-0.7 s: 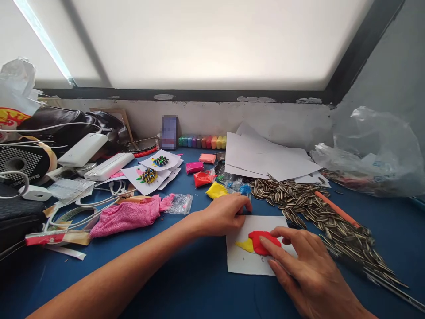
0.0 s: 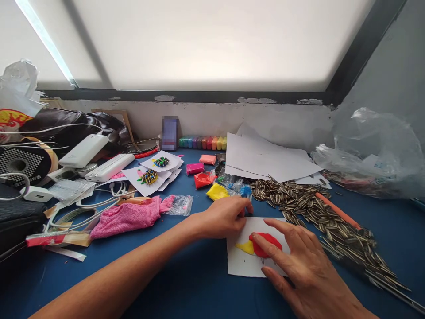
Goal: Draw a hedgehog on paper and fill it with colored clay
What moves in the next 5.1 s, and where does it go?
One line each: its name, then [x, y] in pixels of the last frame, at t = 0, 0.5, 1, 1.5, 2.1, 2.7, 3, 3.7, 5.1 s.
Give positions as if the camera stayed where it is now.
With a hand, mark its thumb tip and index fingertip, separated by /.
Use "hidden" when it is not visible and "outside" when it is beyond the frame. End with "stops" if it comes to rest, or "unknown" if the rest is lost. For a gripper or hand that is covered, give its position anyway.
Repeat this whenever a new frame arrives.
left hand: [240, 219]/[251, 216] [241, 219]/[251, 215] [241, 219]/[251, 216] [245, 212]/[255, 210] [289, 233]/[286, 227] [293, 234]/[275, 238] [284, 227]/[271, 234] [257, 220]/[255, 224] [256, 221]/[257, 226]
right hand: [267, 260]/[255, 238] [265, 253]/[256, 233] [264, 250]/[254, 232] [276, 240]/[263, 224] [274, 239]/[270, 241] [280, 236]/[277, 237] [275, 226]/[276, 234] [273, 229]/[269, 238] [272, 229]/[270, 238]

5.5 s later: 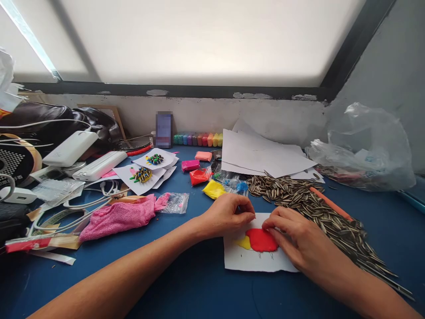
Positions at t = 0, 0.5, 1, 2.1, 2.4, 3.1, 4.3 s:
left hand: [253, 217]/[253, 221] [253, 217]/[254, 221] [252, 217]/[253, 221] [250, 217]/[254, 222] [249, 212]/[251, 217] [250, 212]/[250, 217] [261, 211]/[256, 218]
right hand: [269, 226]/[262, 236] [274, 233]/[260, 237] [282, 232]/[260, 231] [282, 231]/[260, 228] [281, 234]/[259, 232] [285, 241]/[259, 236] [278, 232]/[273, 236]

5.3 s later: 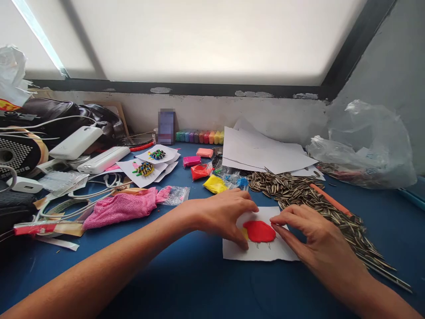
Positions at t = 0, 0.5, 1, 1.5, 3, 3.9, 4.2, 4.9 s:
left hand: [246, 251]/[260, 214] [246, 253]/[256, 222] [246, 253]/[258, 222] [245, 251]/[258, 222] [244, 251]/[259, 220] [241, 257]/[260, 218] [239, 255]/[260, 219] [241, 258]/[261, 219]
right hand: [276, 223]/[269, 226] [273, 223]/[266, 228] [289, 232]/[268, 229] [290, 237]/[269, 235] [288, 236]/[262, 229] [277, 250]/[252, 240] [277, 251]/[252, 241] [277, 250]/[250, 235]

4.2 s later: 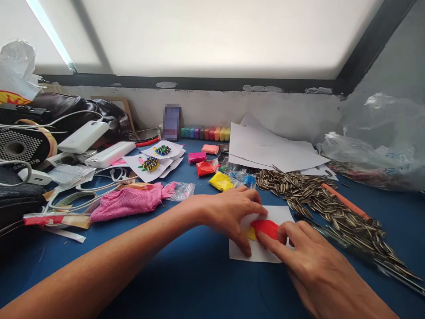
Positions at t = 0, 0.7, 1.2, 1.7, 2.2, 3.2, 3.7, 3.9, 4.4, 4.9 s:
bag of yellow clay: [222, 182] [222, 182] [222, 182] [222, 182] [222, 182] [231, 183] [232, 182] [231, 174] [235, 176] [235, 176]
bag of red clay: [207, 167] [207, 167] [207, 167] [207, 167] [207, 167] [207, 167] [207, 167] [209, 165] [214, 161] [247, 166]
left hand: [246, 255]/[268, 219] [249, 259]/[269, 219] [244, 247]/[267, 216] [244, 240]/[267, 216] [242, 207]/[254, 204] [231, 193]/[237, 177] [233, 180]/[233, 184] [236, 161]/[236, 163] [212, 168]/[219, 159] [248, 173]/[253, 170]
right hand: [287, 253]/[261, 241] [287, 252]/[258, 235] [294, 236]/[260, 228] [296, 235]/[262, 224] [271, 243]/[256, 229] [310, 236]/[270, 218] [301, 230]/[274, 213] [298, 229]/[274, 213] [298, 228]/[275, 214] [295, 223]/[281, 211]

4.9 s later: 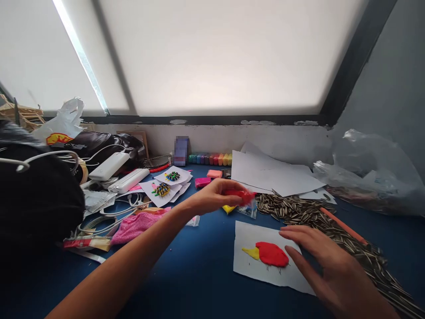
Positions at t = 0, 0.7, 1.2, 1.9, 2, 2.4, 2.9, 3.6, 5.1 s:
bag of red clay: [240, 197] [271, 252] [272, 255] [279, 253] [279, 254] [279, 260] [280, 261] [278, 257] [218, 208]
left hand: [245, 200]/[250, 196] [292, 249]/[287, 243] [288, 236]/[289, 228] [305, 246]/[295, 266] [304, 246]/[294, 268] [301, 252]/[287, 275] [300, 249]/[291, 276] [302, 247]/[290, 269] [248, 228]/[257, 226]
right hand: [289, 246]/[277, 234] [290, 248]/[284, 240] [281, 254]/[286, 274] [291, 245]/[282, 249] [289, 250]/[280, 250] [290, 252]/[289, 255] [291, 255]/[279, 252] [295, 252]/[287, 260] [280, 250]/[283, 267]

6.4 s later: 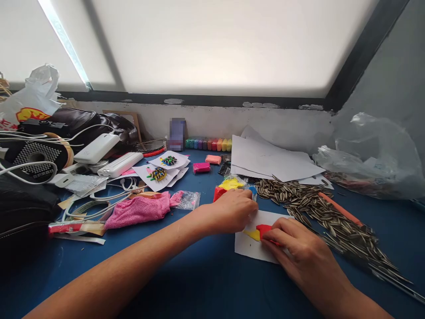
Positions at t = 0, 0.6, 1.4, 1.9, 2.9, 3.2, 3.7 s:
right hand: [268, 235]/[264, 244] [282, 247]/[264, 243] [284, 246]/[263, 241] [280, 252]/[258, 249] [286, 245]/[271, 247] [292, 241]/[280, 244] [296, 242]/[266, 241]

